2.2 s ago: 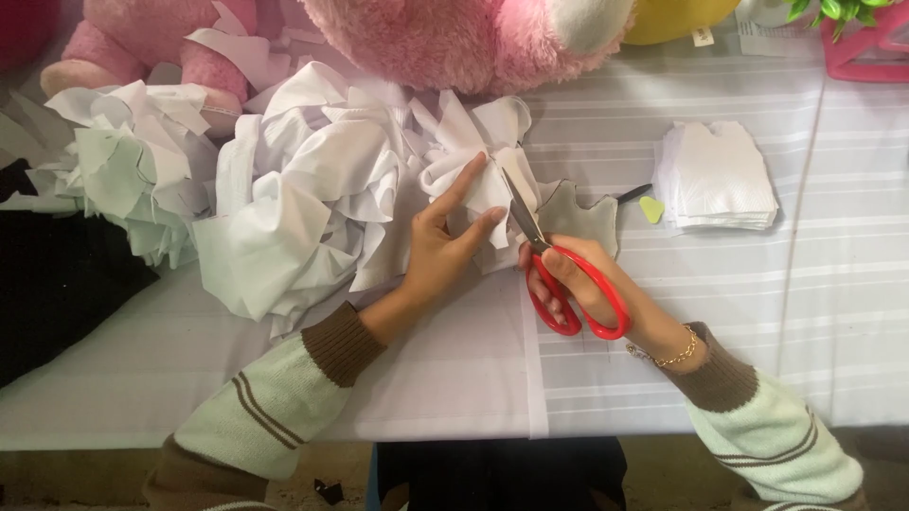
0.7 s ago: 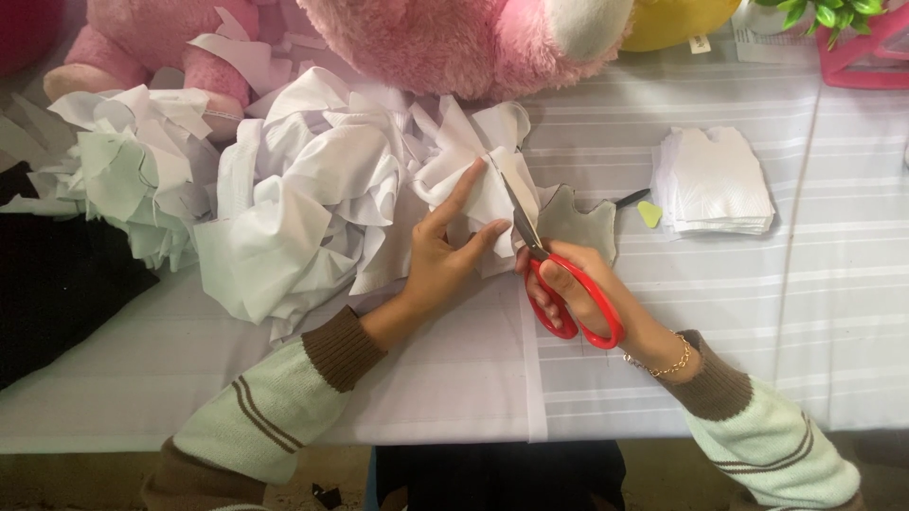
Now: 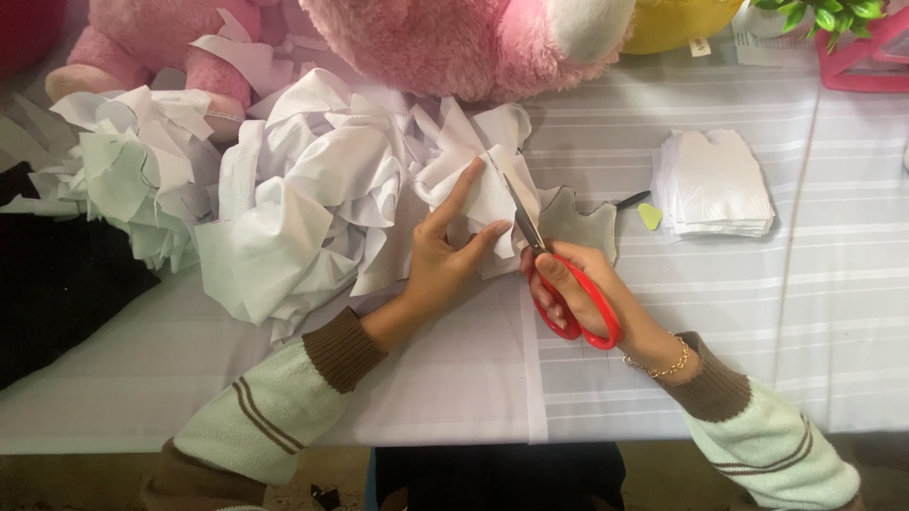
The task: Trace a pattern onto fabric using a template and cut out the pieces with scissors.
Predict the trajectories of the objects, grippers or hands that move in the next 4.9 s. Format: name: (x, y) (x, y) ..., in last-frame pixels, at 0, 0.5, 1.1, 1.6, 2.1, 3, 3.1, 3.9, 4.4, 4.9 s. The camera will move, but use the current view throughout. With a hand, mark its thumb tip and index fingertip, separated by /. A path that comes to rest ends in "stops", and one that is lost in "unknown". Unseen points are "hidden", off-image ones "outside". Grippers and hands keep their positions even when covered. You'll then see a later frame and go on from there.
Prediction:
cut white fabric piece: (476, 196) (475, 197) (475, 197) (489, 202) (490, 203) (489, 202) (488, 203) (492, 207) (490, 207) (484, 200)
left hand: (506, 227)/(473, 157) (506, 227)/(473, 157) (508, 228)/(473, 157) (523, 245)/(487, 161) (521, 246)/(490, 166) (514, 239)/(486, 164) (514, 239)/(488, 164) (518, 245)/(490, 164) (519, 251)/(484, 166) (498, 230)/(481, 173)
right hand: (539, 253)/(526, 281) (535, 250)/(531, 285) (531, 254)/(528, 285) (559, 248)/(533, 286) (553, 244)/(540, 287) (541, 248)/(539, 284) (540, 246)/(539, 282) (559, 246)/(535, 280) stops

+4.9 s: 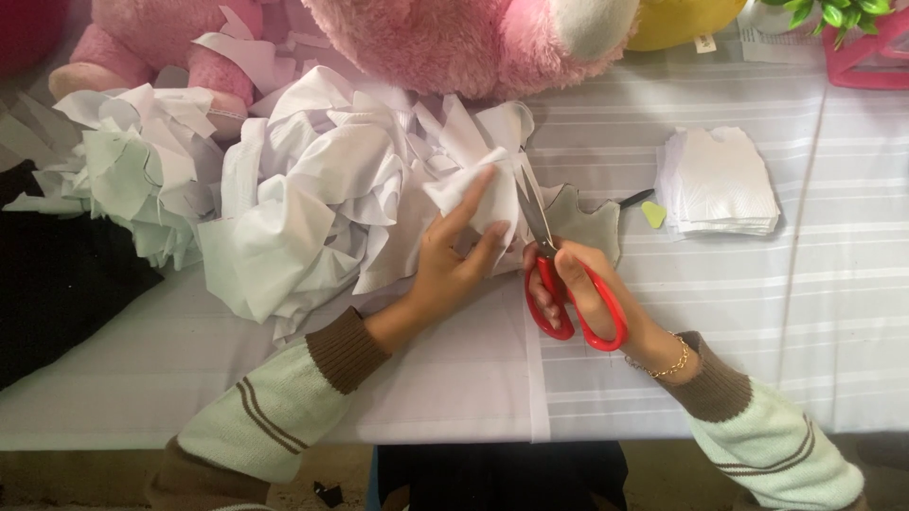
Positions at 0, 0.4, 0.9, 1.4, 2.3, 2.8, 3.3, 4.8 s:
left hand: (500, 229)/(483, 171) (506, 236)/(481, 172) (517, 243)/(502, 177) (514, 241)/(510, 181) (501, 222)/(493, 170) (504, 223)/(497, 174) (504, 226)/(490, 166) (504, 227)/(485, 163)
right hand: (561, 249)/(526, 275) (558, 249)/(523, 281) (571, 243)/(529, 270) (568, 238)/(529, 271) (566, 240)/(533, 273) (547, 265)/(536, 295) (541, 262)/(554, 299) (535, 261)/(554, 297)

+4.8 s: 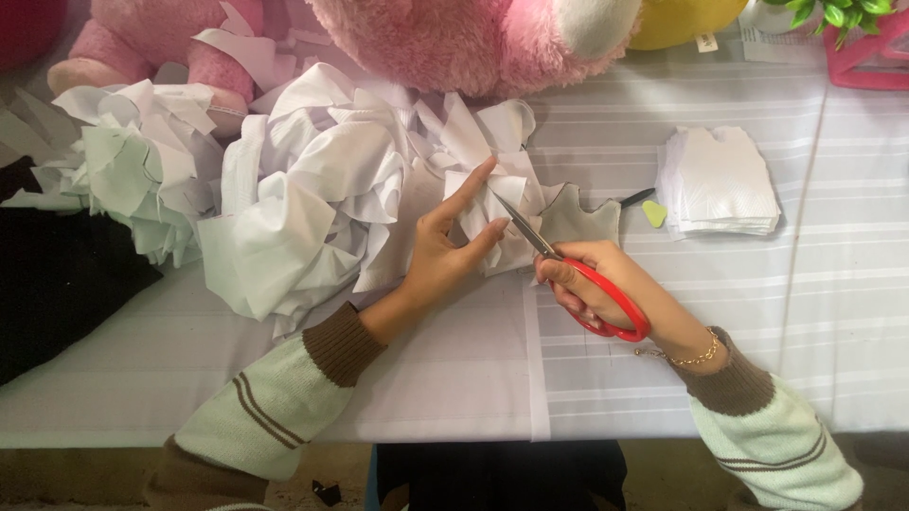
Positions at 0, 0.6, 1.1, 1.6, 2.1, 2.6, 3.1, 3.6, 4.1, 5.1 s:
cut white fabric piece: (493, 209) (499, 207) (501, 203) (514, 211) (513, 213) (505, 219) (502, 215) (503, 217) (502, 221) (507, 233)
left hand: (507, 224)/(488, 159) (497, 222)/(476, 151) (503, 229)/(464, 146) (524, 252)/(484, 151) (525, 250)/(478, 146) (499, 215)/(493, 164) (499, 219)/(486, 157) (500, 219)/(482, 154) (501, 224)/(473, 148) (522, 251)/(475, 144)
right hand: (537, 257)/(556, 293) (555, 266)/(539, 294) (556, 261)/(538, 293) (559, 257)/(540, 286) (552, 255)/(541, 288) (548, 253)/(538, 288) (545, 255)/(539, 290) (547, 259)/(544, 291) (562, 252)/(536, 290) (552, 248)/(542, 284)

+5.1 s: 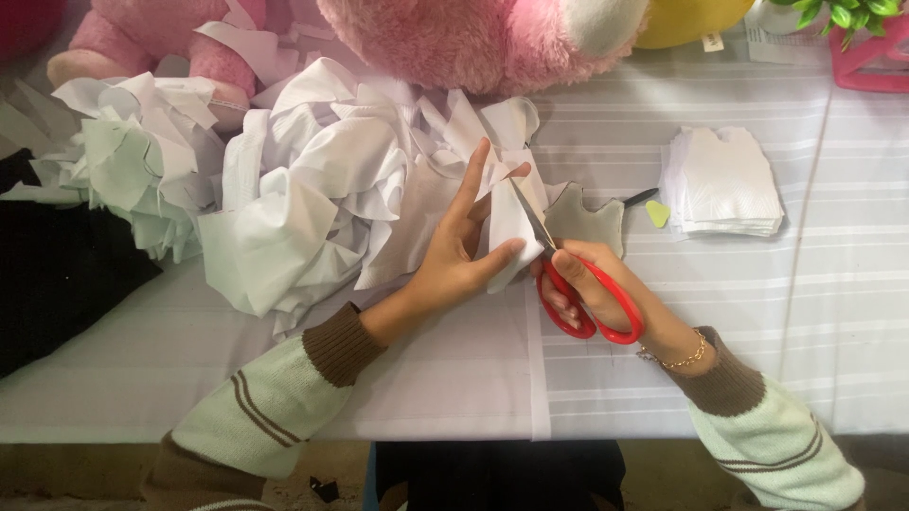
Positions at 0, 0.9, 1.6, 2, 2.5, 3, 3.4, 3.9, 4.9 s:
red-handled scissors: (567, 270) (566, 267) (563, 233) (572, 221) stops
cut white fabric piece: (511, 231) (507, 234) (509, 235) (533, 262) (524, 251) (523, 293) (537, 284) (561, 277) (550, 316)
left hand: (527, 250)/(480, 142) (526, 247)/(478, 138) (526, 236)/(515, 198) (537, 252)/(543, 216) (540, 251)/(560, 206) (540, 323)/(578, 259) (541, 271)/(566, 234) (545, 269)/(554, 252) (553, 270)/(564, 269)
right hand: (556, 247)/(545, 283) (547, 244)/(543, 280) (546, 249)/(557, 200) (551, 273)/(553, 260) (570, 276)/(554, 200) (529, 302)/(539, 203) (546, 265)/(556, 259) (570, 237)/(584, 247) (556, 312)/(548, 304)

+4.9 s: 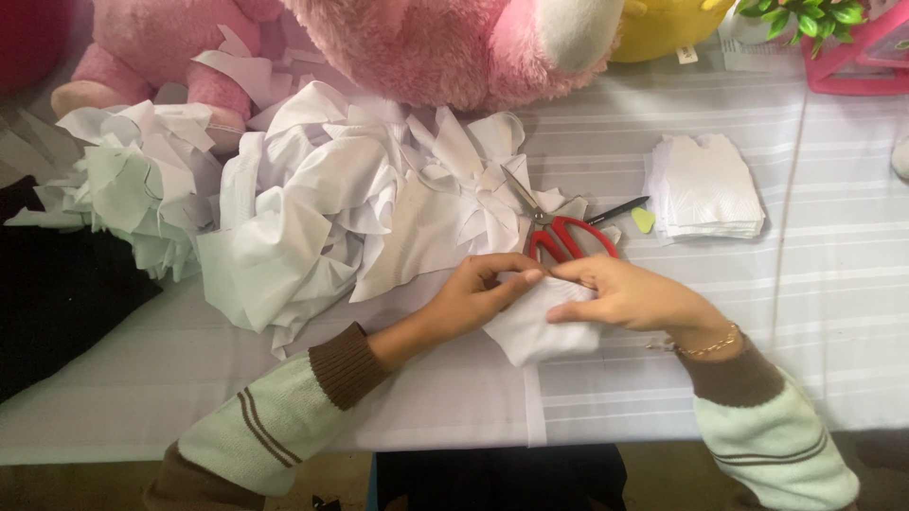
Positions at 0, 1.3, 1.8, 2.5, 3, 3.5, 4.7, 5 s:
cut white fabric piece: (541, 321) (698, 170) (624, 265) (527, 251) (530, 256) (710, 210) (704, 174) (699, 175)
left hand: (542, 276)/(553, 275) (523, 257)/(544, 278) (530, 269)/(563, 275) (513, 241)/(531, 229) (516, 245)/(538, 226) (524, 254)/(555, 236) (512, 230)/(556, 239) (516, 233)/(556, 240)
right hand: (548, 317)/(539, 309) (743, 182)/(722, 178) (628, 234)/(616, 232) (540, 287)/(522, 256) (573, 273)/(543, 261) (752, 180)/(725, 174) (728, 215)/(717, 181) (739, 209)/(717, 200)

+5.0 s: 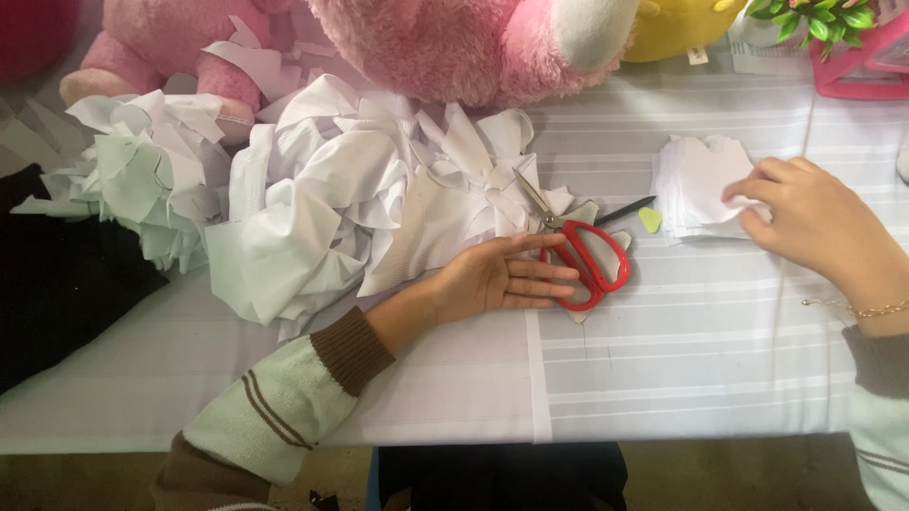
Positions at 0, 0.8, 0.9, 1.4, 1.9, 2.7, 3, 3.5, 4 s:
red-handled scissors: (571, 244) (571, 244) (563, 244) (597, 226) (599, 248) (592, 268) stops
small white fabric scrap: hidden hidden hidden (556, 161) (556, 161) (563, 174) (547, 189) (581, 167) (558, 189)
left hand: (528, 233)/(567, 240) (519, 254)/(532, 269) (519, 252)/(536, 235) (471, 224)/(488, 210) (518, 251)/(520, 209) (421, 199)/(457, 189) (445, 202)/(461, 205) (449, 207)/(444, 221) (454, 209)/(446, 221)
right hand: (749, 214)/(726, 204) (590, 263)/(591, 226) (571, 269)/(567, 228) (593, 239)/(598, 184) (596, 260)/(600, 220) (576, 196)/(569, 188) (572, 189)/(565, 178) (609, 165)/(595, 170) (537, 231)/(526, 224)

